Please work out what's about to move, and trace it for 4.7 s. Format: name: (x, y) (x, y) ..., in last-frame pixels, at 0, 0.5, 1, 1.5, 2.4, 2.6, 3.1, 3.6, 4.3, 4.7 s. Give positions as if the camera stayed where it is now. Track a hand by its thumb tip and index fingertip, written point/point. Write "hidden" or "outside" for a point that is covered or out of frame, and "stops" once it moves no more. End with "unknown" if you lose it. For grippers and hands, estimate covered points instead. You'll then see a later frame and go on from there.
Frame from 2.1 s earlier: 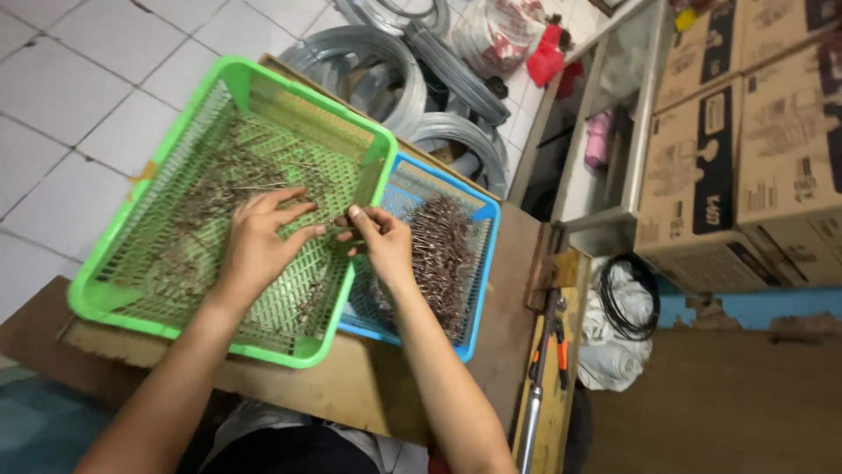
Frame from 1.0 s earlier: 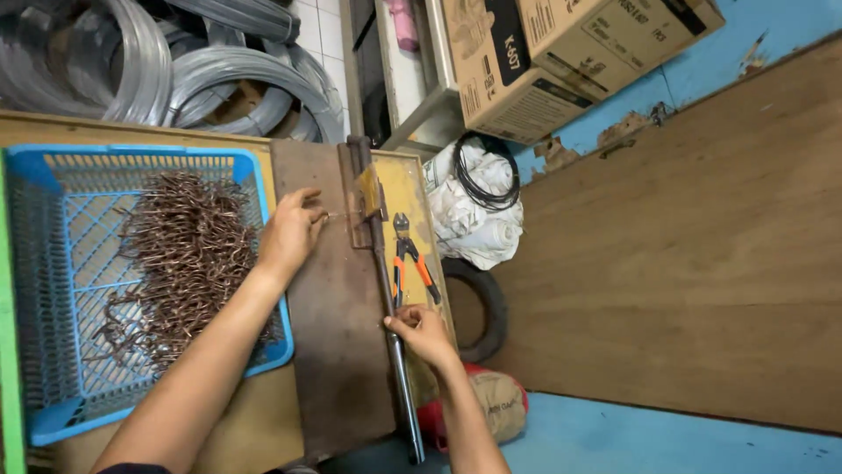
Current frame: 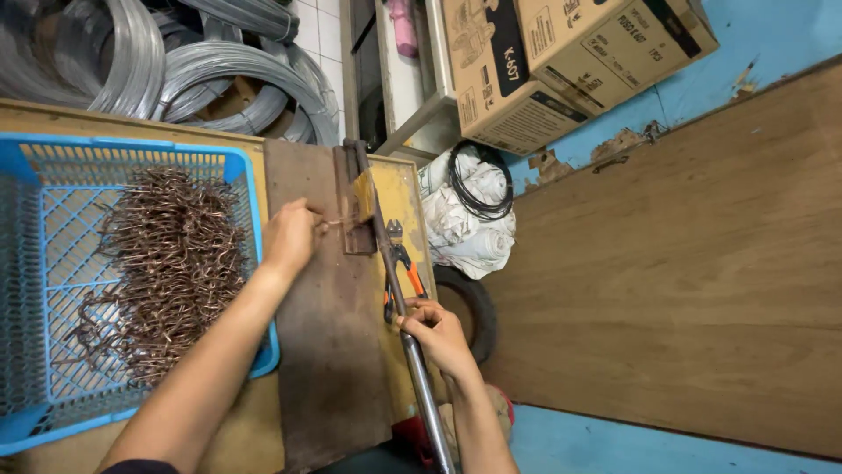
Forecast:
metal bending lever with yellow block: (396, 292) (389, 300) (387, 305) (383, 300) (377, 289) (377, 287) (377, 292) (404, 288) (377, 306) (374, 304)
copper-colored wire piece: (337, 222) (357, 220) (355, 219) (356, 220) (359, 221) (358, 218) (357, 218) (361, 238) (246, 371) (140, 362)
left hand: (323, 230)/(321, 229) (351, 217)/(349, 210) (356, 220)/(355, 215) (351, 214)/(350, 212) (352, 213)/(359, 209) (352, 212)/(356, 212) (352, 212)/(350, 209) (367, 236)/(366, 232) (242, 374)/(235, 366) (126, 380)/(125, 375)
right hand: (399, 321)/(406, 327) (390, 329)/(399, 329) (368, 318)/(364, 320) (389, 280)/(377, 330) (374, 290)/(365, 331) (374, 287)/(364, 326) (371, 298)/(376, 317) (394, 289)/(404, 298) (369, 311)/(382, 312) (151, 361)/(150, 340)

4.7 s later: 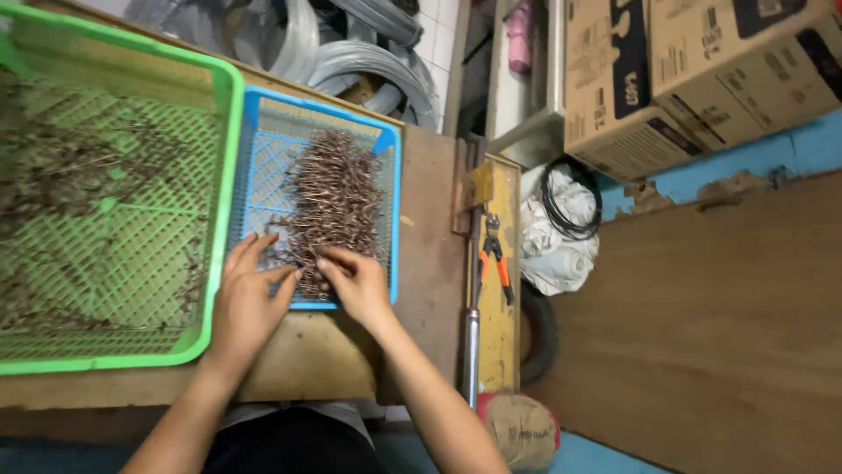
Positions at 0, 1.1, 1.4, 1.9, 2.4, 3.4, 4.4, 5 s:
metal bending lever with yellow block: (474, 276) (474, 276) (474, 276) (474, 276) (474, 276) (502, 277) (487, 282) (489, 274)
copper-colored wire piece: hidden hidden (76, 198) (257, 191) (437, 213) (468, 197) (470, 204) (472, 203)
left hand: (302, 275)/(299, 272) (34, 246)/(53, 242) (9, 223)/(11, 208) (237, 197)/(245, 188) (418, 213)/(420, 209) (464, 193)/(459, 193) (466, 202)/(465, 202) (473, 201)/(468, 199)
right hand: (315, 269)/(316, 253) (96, 245)/(104, 249) (99, 183)/(109, 169) (276, 181)/(278, 167) (463, 239)/(483, 224) (502, 296)/(507, 299) (483, 301)/(490, 302) (495, 263)/(460, 284)

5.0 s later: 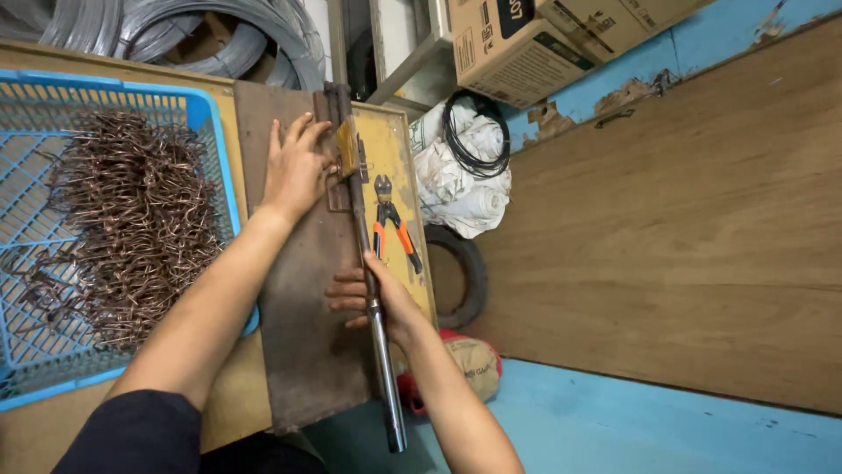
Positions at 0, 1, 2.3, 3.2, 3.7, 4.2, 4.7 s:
metal bending lever with yellow block: (367, 261) (363, 253) (395, 252) (361, 266) stops
copper-colored wire piece: (337, 174) (336, 169) (346, 189) (228, 345) (168, 257) hidden hidden
left hand: (336, 172)/(330, 169) (336, 161)/(332, 150) (341, 184)/(340, 186) (209, 355)/(206, 346) (155, 252)/(161, 238) outside/(26, 306) outside
right hand: (367, 250)/(336, 278) (363, 248)/(348, 299) (385, 249)/(386, 260) (352, 276)/(373, 264) (188, 279)/(191, 271) (140, 257)/(143, 254) outside

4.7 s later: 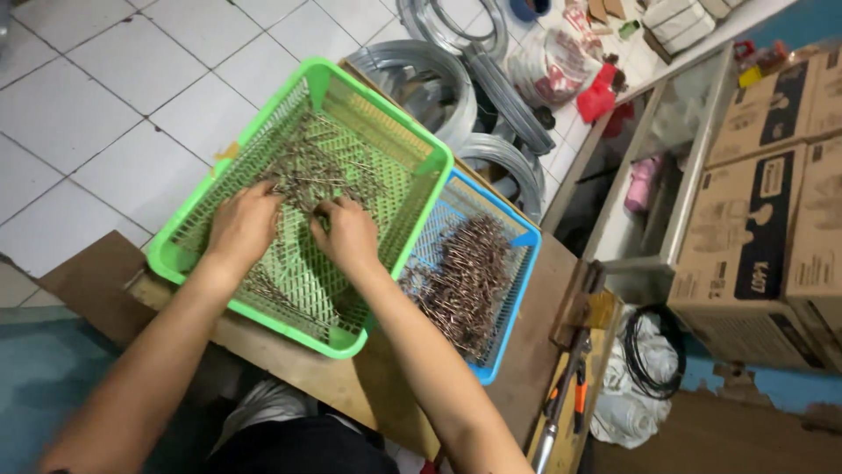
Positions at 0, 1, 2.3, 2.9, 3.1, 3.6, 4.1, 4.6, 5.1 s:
metal bending lever with yellow block: (562, 395) (562, 395) (563, 395) (579, 409) (592, 410) (575, 405) (574, 402) stops
copper-colored wire piece: hidden (356, 231) (542, 310) (573, 313) (574, 320) (585, 328) (582, 326) (586, 325) (589, 328)
left hand: (280, 213)/(284, 204) (333, 231)/(332, 202) (527, 307)/(528, 301) (563, 309)/(562, 307) (567, 317)/(566, 313) (581, 326)/(579, 321) (582, 325)/(580, 320) (585, 323)/(585, 320) (591, 324)/(590, 315)
right hand: (311, 225)/(320, 216) (368, 229)/(371, 228) (573, 385)/(589, 386) (582, 426)/(580, 430) (595, 427)/(592, 433) (573, 421)/(575, 430) (597, 396)/(547, 393) (591, 389)/(554, 416) (588, 390)/(548, 416)

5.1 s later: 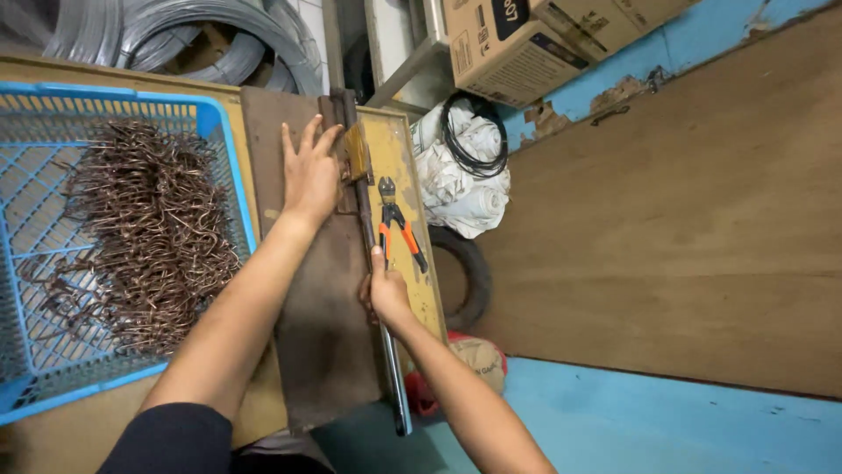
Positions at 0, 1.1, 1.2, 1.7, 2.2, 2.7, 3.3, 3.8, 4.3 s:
metal bending lever with yellow block: (372, 259) (374, 255) (373, 257) (382, 262) (396, 253) (373, 264) stops
copper-colored wire piece: (346, 176) (348, 181) (345, 182) (348, 188) (350, 215) (275, 270) (73, 272) hidden hidden
left hand: (345, 171)/(339, 162) (334, 177)/(344, 192) (342, 181)/(343, 189) (339, 189)/(340, 181) (338, 217)/(334, 210) (258, 287)/(252, 278) (48, 300)/(51, 297) outside outside
right hand: (374, 246)/(356, 297) (379, 249)/(361, 303) (376, 253)/(360, 291) (376, 274)/(387, 282) (391, 261)/(400, 265) (369, 274)/(381, 280) (90, 256)/(98, 243) outside outside

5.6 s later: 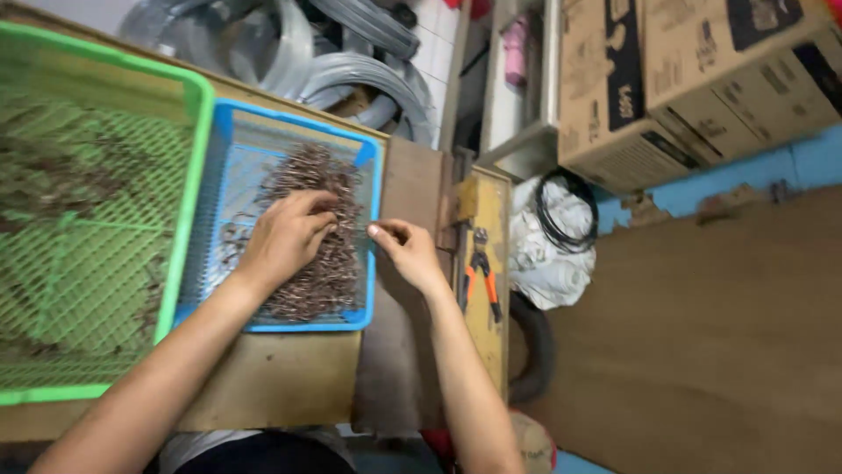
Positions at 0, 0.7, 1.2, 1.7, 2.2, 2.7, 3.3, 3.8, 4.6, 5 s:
metal bending lever with yellow block: (458, 300) (460, 301) (488, 298) (471, 300) (469, 297) (467, 293) (463, 289) (463, 289) (505, 278) (483, 293)
copper-colored wire piece: (353, 229) (437, 211) (448, 220) (455, 216) (455, 216) (457, 214) (461, 215) (460, 211) (460, 231) (455, 256)
left hand: (331, 229)/(335, 221) (426, 209)/(423, 207) (439, 217)/(435, 215) (452, 217)/(450, 214) (454, 216)/(452, 215) (457, 216)/(455, 211) (461, 214)/(458, 210) (457, 208)/(458, 211) (455, 232)/(455, 229) (441, 261)/(440, 255)
right hand: (371, 229)/(372, 225) (456, 323)/(464, 329) (489, 320)/(495, 324) (469, 324)/(476, 325) (472, 298)/(445, 311) (476, 286)/(449, 329) (464, 290)/(443, 326) (463, 288)/(442, 328) (503, 277)/(501, 290) (482, 301)/(484, 311)

